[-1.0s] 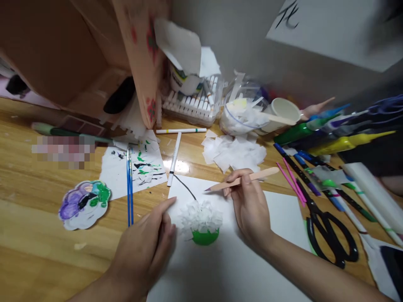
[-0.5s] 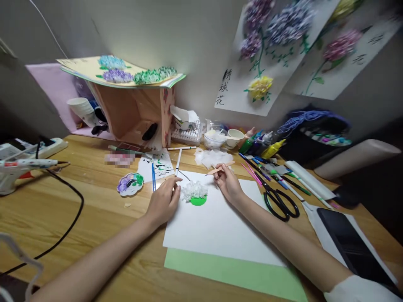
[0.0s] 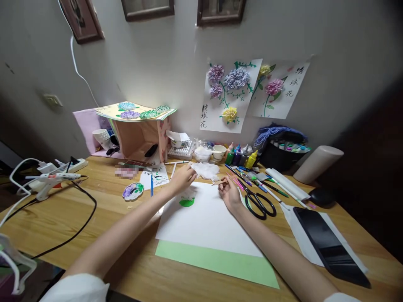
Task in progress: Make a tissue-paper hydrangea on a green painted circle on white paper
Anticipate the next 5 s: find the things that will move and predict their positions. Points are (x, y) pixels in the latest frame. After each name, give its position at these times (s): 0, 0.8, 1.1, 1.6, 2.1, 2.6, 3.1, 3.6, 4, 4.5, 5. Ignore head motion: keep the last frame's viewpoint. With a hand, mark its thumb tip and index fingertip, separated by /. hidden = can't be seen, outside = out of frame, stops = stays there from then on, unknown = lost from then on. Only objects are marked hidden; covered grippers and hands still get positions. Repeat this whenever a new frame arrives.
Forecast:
wooden pencil: (224, 182) (227, 180) (226, 179) (224, 180) (214, 193) (210, 191) (210, 185) (209, 185) (206, 186) (207, 187) (221, 180)
small white tissue piece: hidden (202, 166) (203, 172) (196, 185) (196, 192) stops
left hand: (195, 176)/(195, 176) (205, 166)/(204, 167) (204, 168)/(204, 170) (195, 186)/(194, 184) (193, 196)/(195, 193) (174, 178)/(176, 180) (176, 181)/(179, 184) stops
right hand: (224, 175)/(222, 179) (229, 173)/(226, 179) (228, 173)/(225, 179) (225, 175)/(221, 181) (211, 192)/(205, 197) (205, 191)/(200, 195) (207, 183)/(204, 190) (206, 184)/(203, 190) (203, 187)/(200, 194) (204, 187)/(201, 195) (214, 180)/(208, 181)

